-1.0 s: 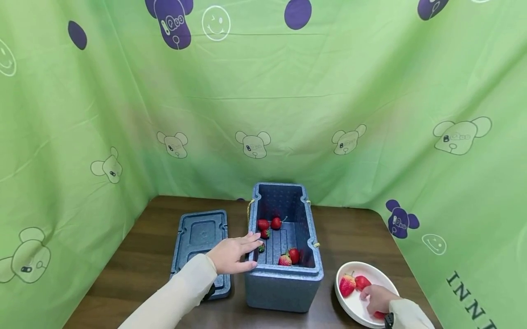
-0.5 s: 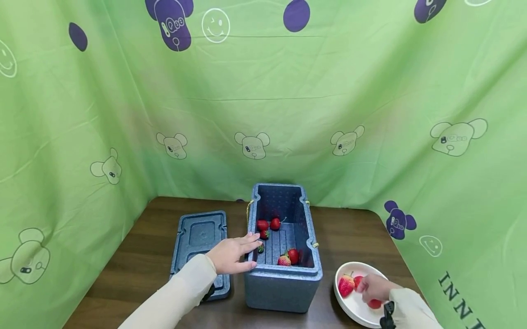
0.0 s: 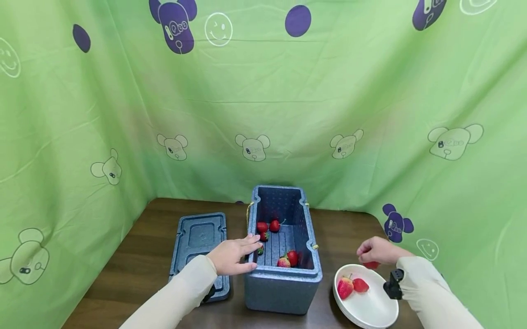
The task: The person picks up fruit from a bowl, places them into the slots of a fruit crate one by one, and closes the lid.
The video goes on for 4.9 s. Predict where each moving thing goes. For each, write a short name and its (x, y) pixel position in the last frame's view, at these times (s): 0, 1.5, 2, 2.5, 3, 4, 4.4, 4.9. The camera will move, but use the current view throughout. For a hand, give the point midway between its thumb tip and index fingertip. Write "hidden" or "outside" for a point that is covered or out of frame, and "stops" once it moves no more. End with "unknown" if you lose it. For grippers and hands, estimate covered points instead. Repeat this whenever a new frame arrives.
small red cherry: (371, 264) (291, 217) (273, 224) (269, 225) (268, 262) stops
right hand: (374, 258) (300, 222) (283, 230) (281, 231) (281, 233) (316, 222) (350, 231) (358, 247)

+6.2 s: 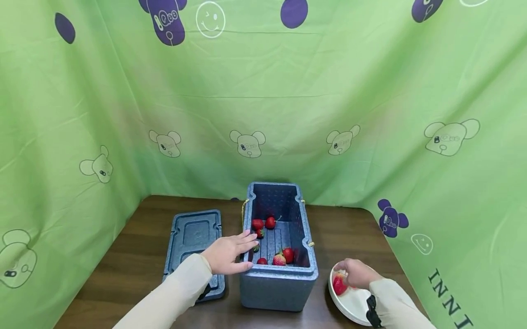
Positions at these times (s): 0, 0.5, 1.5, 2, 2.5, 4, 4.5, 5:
large red strawberry: (339, 284) (340, 287) (342, 292) (346, 280) (351, 254) (321, 224) (302, 220) (283, 218)

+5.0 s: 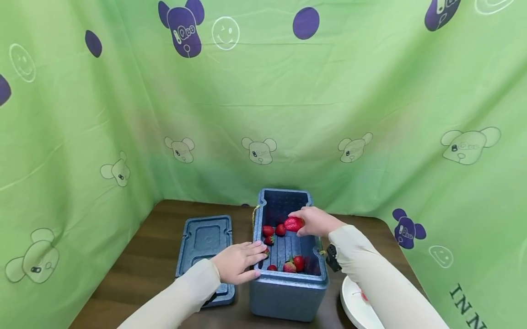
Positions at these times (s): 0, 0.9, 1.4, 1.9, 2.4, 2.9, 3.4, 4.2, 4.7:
large red strawberry: (294, 224) (274, 239) (271, 243) (271, 244) (270, 243) (275, 252) stops
right hand: (307, 226) (289, 242) (284, 247) (285, 249) (285, 247) (288, 239) (299, 236) (343, 242) (374, 259)

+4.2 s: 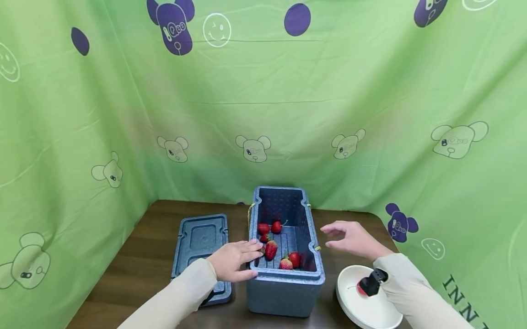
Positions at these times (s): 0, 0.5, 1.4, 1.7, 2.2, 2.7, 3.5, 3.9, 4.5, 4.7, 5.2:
red cherry with stem: (363, 290) (363, 290) (363, 290) (363, 290) (363, 288) (359, 293) (355, 293) (356, 283) (356, 268) (360, 263) (363, 242)
right hand: (337, 238) (368, 254) (384, 267) (383, 276) (379, 282) (370, 290) (366, 292) unknown

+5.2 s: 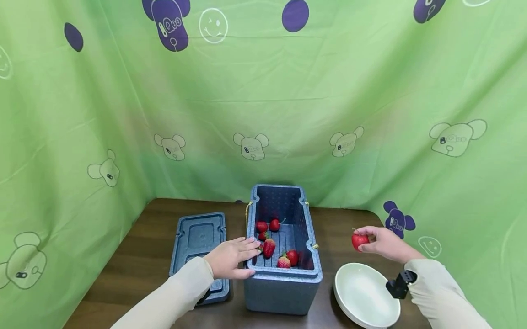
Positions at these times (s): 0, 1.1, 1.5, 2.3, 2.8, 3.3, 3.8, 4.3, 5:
red cherry with stem: (360, 240) (316, 219) (305, 216) (275, 223) (266, 235) (265, 239) (271, 243) (273, 247) (272, 260)
right hand: (371, 243) (327, 220) (316, 218) (287, 225) (280, 237) (280, 239) (285, 246) (285, 247) (274, 220)

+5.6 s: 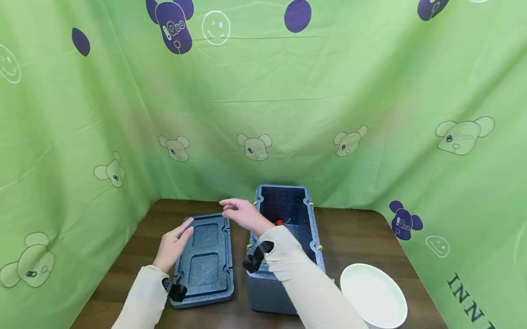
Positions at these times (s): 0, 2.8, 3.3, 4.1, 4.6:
blue foam crate lid: (204, 255) (198, 256) (189, 222) (192, 200) (206, 194)
right hand: (236, 209) (234, 292) (227, 255) (236, 229) (252, 226)

